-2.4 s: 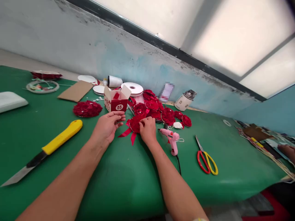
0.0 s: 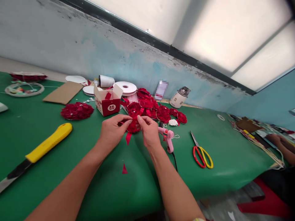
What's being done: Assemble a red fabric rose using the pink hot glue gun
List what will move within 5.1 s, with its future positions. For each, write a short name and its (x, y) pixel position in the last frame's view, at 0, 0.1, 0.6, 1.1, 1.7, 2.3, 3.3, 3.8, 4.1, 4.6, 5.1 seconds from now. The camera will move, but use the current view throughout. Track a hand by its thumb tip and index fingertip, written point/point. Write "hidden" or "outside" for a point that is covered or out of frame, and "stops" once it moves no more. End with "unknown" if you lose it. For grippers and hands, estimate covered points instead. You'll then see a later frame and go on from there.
pink hot glue gun: (168, 136) (168, 136) (168, 136) (168, 136) (168, 136) (167, 135) (163, 151) stops
small red ribbon piece: (135, 118) (135, 119) (133, 122) (131, 121) (134, 121) (146, 143) (146, 147) stops
left hand: (133, 122)/(133, 119) (134, 122)/(133, 115) (134, 124)/(133, 126) (130, 120)/(131, 125) (135, 122)/(135, 122) (147, 143)/(145, 144) (143, 145)/(142, 148) stops
right hand: (139, 117)/(137, 120) (139, 117)/(139, 119) (136, 120)/(136, 124) (136, 123)/(135, 121) (136, 119)/(136, 122) (164, 142)/(164, 135) (164, 155)/(164, 160) (163, 157)/(164, 161) (163, 155)/(162, 157) (162, 156)/(160, 156) (163, 155)/(163, 160)

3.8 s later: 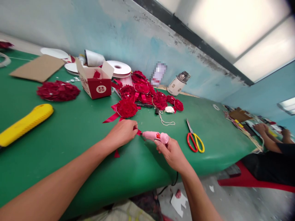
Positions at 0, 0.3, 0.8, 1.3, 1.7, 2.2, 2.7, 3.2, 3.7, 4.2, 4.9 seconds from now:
right hand: (156, 142)/(157, 146) (157, 140)/(155, 142) (156, 141)/(153, 141) (157, 140)/(157, 144) (156, 141)/(157, 147) (158, 140)/(160, 147) (157, 143)/(159, 150) (156, 143)/(158, 150) (156, 142)/(156, 146) (157, 140)/(156, 143) (158, 139)/(158, 142)

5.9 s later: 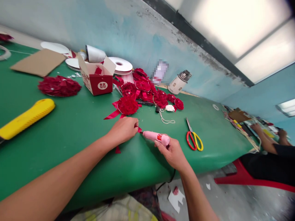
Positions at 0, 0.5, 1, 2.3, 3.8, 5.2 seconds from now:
pink hot glue gun: (157, 138) (156, 136) (157, 138) (158, 134) (163, 125) (166, 123)
small red ribbon piece: (140, 130) (139, 130) (140, 130) (139, 130) (132, 107) (136, 107)
left hand: (135, 128)/(135, 131) (135, 128)/(135, 131) (135, 128)/(135, 131) (136, 128)/(135, 131) (134, 106)/(132, 106) (136, 111)/(134, 106)
right hand: (157, 143)/(155, 143) (156, 141)/(156, 144) (157, 143)/(156, 145) (158, 138)/(157, 143) (160, 129)/(160, 122) (134, 115)/(133, 113)

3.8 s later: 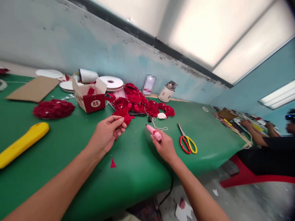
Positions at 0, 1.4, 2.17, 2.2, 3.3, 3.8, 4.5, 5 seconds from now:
small red ribbon piece: (124, 121) (128, 121) (128, 129) (128, 129) (129, 125) stops
left hand: (125, 119)/(124, 120) (127, 124)/(126, 120) (128, 126)/(127, 125) (128, 126)/(127, 125) (130, 124)/(130, 125) stops
right hand: (153, 137)/(153, 131) (127, 128)/(126, 126) (133, 133)/(130, 126) (132, 134)/(129, 128) (129, 125)/(131, 127) stops

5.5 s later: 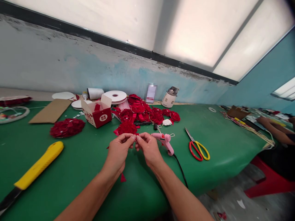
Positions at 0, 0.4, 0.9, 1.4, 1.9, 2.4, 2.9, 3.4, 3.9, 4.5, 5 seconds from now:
pink hot glue gun: (165, 139) (165, 139) (165, 139) (165, 139) (165, 139) (165, 139) (165, 139) (162, 139) (151, 142) stops
right hand: (136, 137)/(137, 139) (135, 137)/(136, 141) (134, 140)/(135, 142) (133, 142)/(133, 143) (137, 137)/(138, 139) (136, 137)/(136, 139) (178, 140)/(178, 135) (163, 146)/(159, 143) (153, 150)/(152, 148) (154, 151)/(153, 149) (155, 151)/(154, 151)

